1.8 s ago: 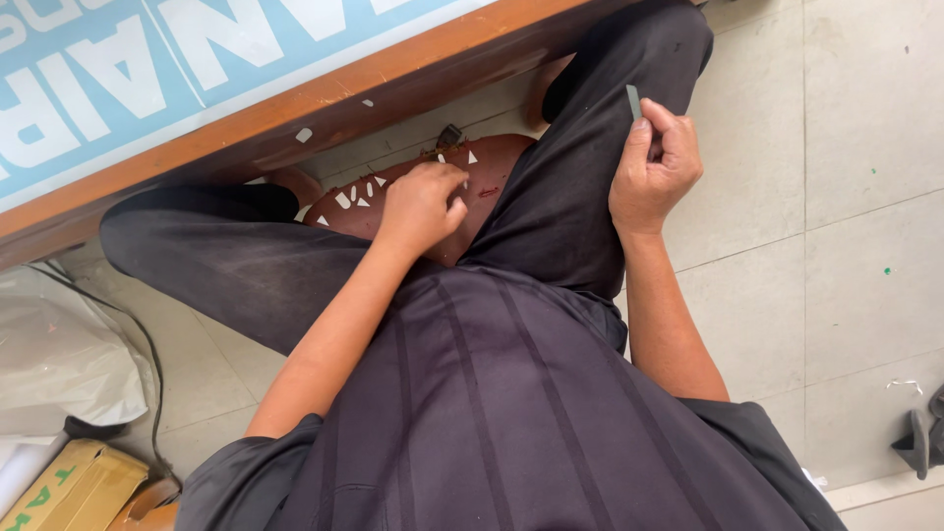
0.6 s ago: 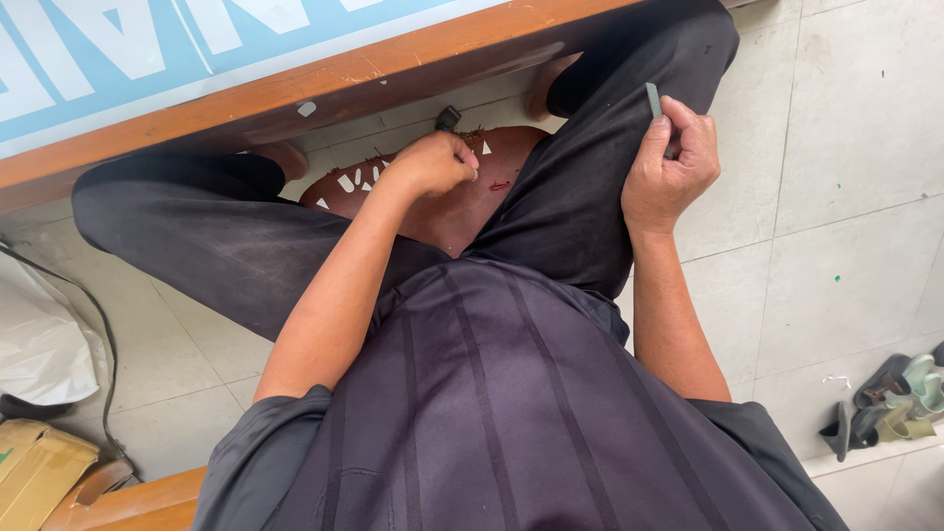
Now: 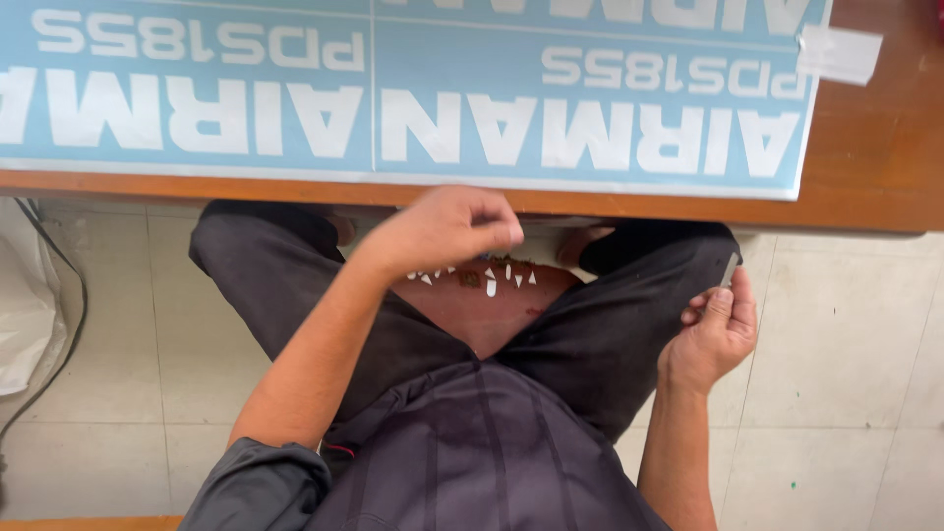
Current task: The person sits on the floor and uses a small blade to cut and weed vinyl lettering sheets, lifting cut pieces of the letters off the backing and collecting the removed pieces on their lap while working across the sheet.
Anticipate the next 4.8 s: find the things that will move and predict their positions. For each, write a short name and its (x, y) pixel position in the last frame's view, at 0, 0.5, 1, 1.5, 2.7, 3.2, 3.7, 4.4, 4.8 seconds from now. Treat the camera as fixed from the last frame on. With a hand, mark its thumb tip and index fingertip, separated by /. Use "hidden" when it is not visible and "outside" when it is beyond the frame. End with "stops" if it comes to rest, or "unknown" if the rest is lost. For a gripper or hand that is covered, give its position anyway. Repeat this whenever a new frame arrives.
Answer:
small grey cutter blade: (729, 271) (589, 94) (561, 97) (558, 86) (610, 56) (621, 40) (630, 33) (642, 33) (624, 26)
left hand: (509, 229)/(508, 230) outside outside (310, 0)/outside outside outside stops
right hand: (720, 282)/(733, 259) (596, 106)/(593, 95) (570, 106)/(565, 101) (571, 96)/(564, 96) (632, 57)/(627, 41) (639, 49)/(642, 30) (649, 41)/(641, 39) (649, 37)/(638, 42) (642, 29)/(632, 35)

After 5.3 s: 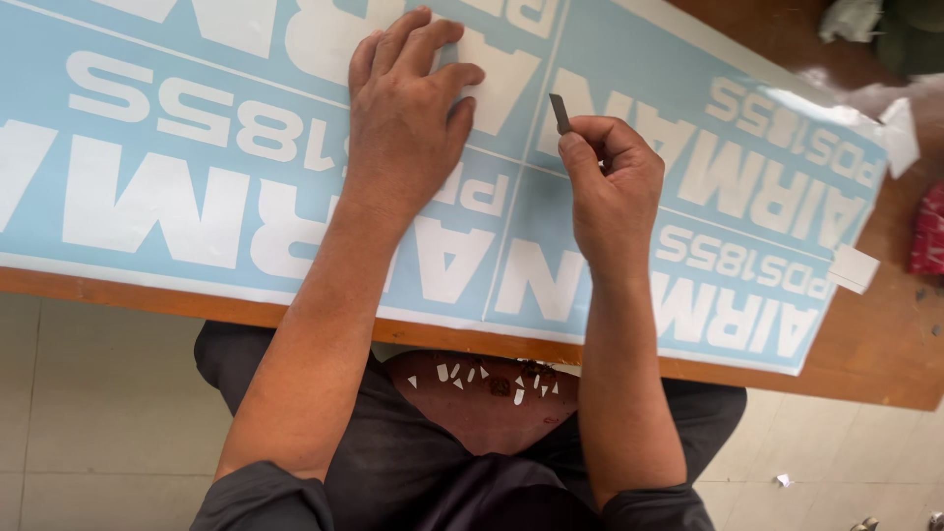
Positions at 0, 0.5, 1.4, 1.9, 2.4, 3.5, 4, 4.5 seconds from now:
small grey cutter blade: (561, 115) (543, 112) (512, 106) (516, 104) (512, 105) hidden hidden hidden
left hand: (466, 97)/(474, 80) (479, 113)/(472, 113) (475, 116)/(482, 79) stops
right hand: (573, 140)/(564, 140) (542, 121)/(534, 115) (531, 121)/(520, 108) (534, 117)/(523, 106) (530, 120)/(519, 108) (544, 113)/(528, 118) (526, 110)/(516, 139) (744, 343)/(743, 343)

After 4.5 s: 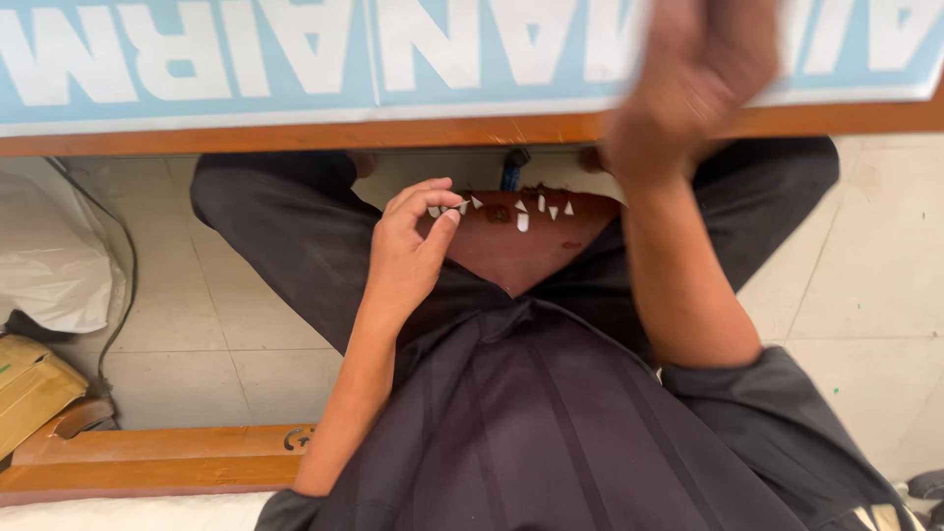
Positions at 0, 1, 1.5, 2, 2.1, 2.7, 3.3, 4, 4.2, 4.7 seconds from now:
small grey cutter blade: hidden (720, 264) (723, 260) (714, 250) (717, 247) (645, 16) outside outside stops
white triangular vinyl scrap: (460, 207) hidden hidden (541, 222) stops
left hand: (452, 214)/(454, 199) (529, 225)/(527, 219) (531, 207)/(545, 185) (539, 196)/(542, 174) (538, 190)/(542, 177) outside outside outside outside outside
right hand: outside (723, 277)/(727, 266) (727, 274)/(732, 263) (720, 265)/(724, 251) (722, 264)/(724, 251) outside outside outside outside outside

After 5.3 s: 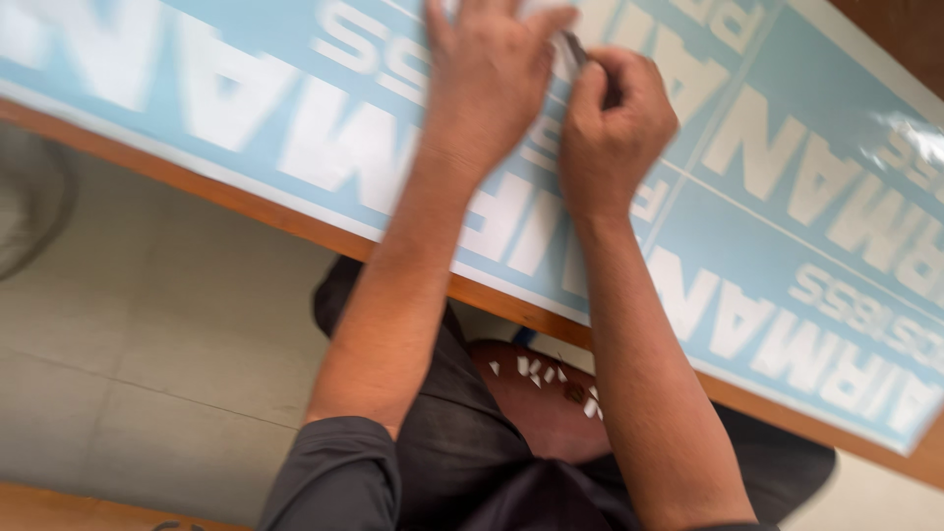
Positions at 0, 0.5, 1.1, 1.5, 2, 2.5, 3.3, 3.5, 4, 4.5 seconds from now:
small grey cutter blade: (575, 49) (584, 43) (579, 53) (572, 52) (601, 46) (602, 40) (768, 508) (754, 498) (761, 493) (743, 421)
white rounded vinyl scrap: hidden hidden (568, 32) (567, 33) hidden hidden (583, 392) (568, 392) (573, 390) (578, 388)
left hand: (544, 46)/(560, 16) (524, 21)/outside (535, 43)/(551, 16) (540, 45)/(560, 25) (547, 17)/(534, 6) (507, 84)/(512, 60) (569, 383)/(566, 375) (559, 376)/(554, 374) (564, 375)/(566, 352) (595, 373)/(593, 355)
right hand: (596, 63)/(580, 63) (607, 56)/(591, 57) (599, 68)/(583, 69) (597, 65)/(582, 65) (615, 63)/(603, 57) (618, 64)/(605, 59) (775, 520)/(771, 517) (755, 513)/(759, 510) (765, 505)/(768, 501) (760, 506)/(772, 501)

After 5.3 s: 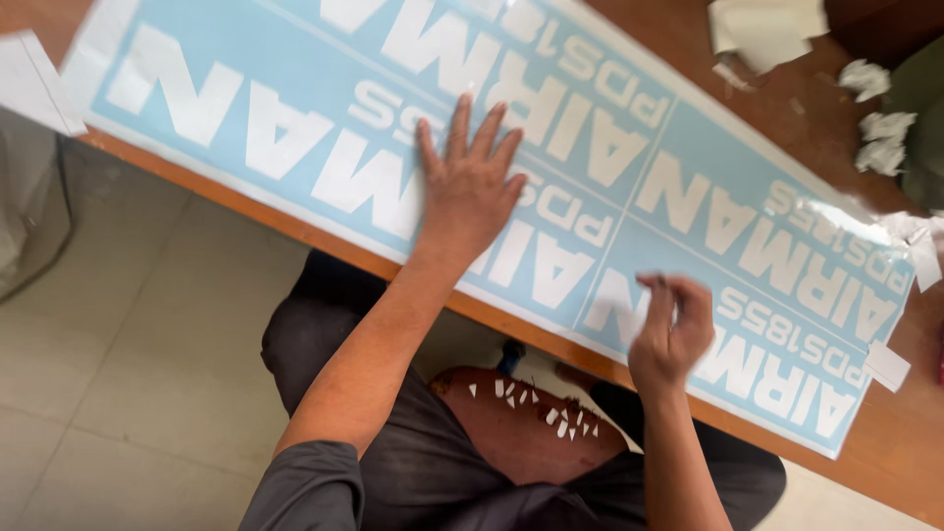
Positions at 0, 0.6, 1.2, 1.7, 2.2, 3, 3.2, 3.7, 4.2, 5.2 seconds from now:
small grey cutter blade: (646, 280) (531, 159) (494, 62) outside outside (415, 9) (411, 11) (410, 15) stops
left hand: (523, 179)/(518, 124) (441, 141)/(439, 100) (401, 88)/(386, 61) (399, 89)/(385, 61) (365, 71)/(355, 44) (375, 46)/(356, 3) (370, 34)/outside (372, 35)/outside (374, 38)/outside (374, 42)/(355, 4)
right hand: (661, 285)/(660, 279) (542, 166)/(537, 174) (504, 80)/(499, 85) outside (427, 15)/(415, 2) (439, 22)/(424, 11) (433, 17)/(416, 7) (436, 20)/(417, 11) (432, 23)/(416, 13) (429, 25)/(410, 16)

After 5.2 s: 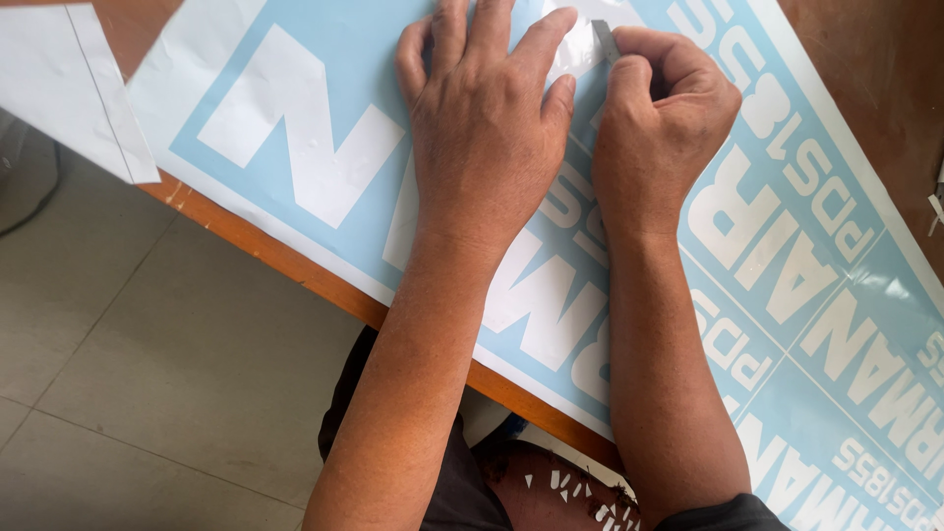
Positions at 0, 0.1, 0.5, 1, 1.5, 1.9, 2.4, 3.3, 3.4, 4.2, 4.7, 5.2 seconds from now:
small grey cutter blade: (606, 41) (601, 43) (582, 40) (644, 19) (642, 22) outside outside outside outside outside outside outside
white triangular vinyl scrap: (584, 40) (584, 40) (584, 40) (585, 23) (650, 2) outside outside (604, 514) (605, 516) outside stops
left hand: (566, 74)/(560, 16) (567, 74)/(560, 15) (537, 56)/outside (529, 24)/(541, 16) (555, 36)/(540, 38) (513, 515)/(516, 505) outside (603, 508)/(601, 510) (605, 512)/(610, 506) outside (471, 459)/(456, 421) (498, 468)/(487, 438)
right hand: (640, 63)/(615, 43) (636, 62)/(613, 41) (611, 59)/(590, 42) (655, 52)/(649, 24) (650, 59)/(648, 33) (724, 22)/outside outside outside outside outside outside outside

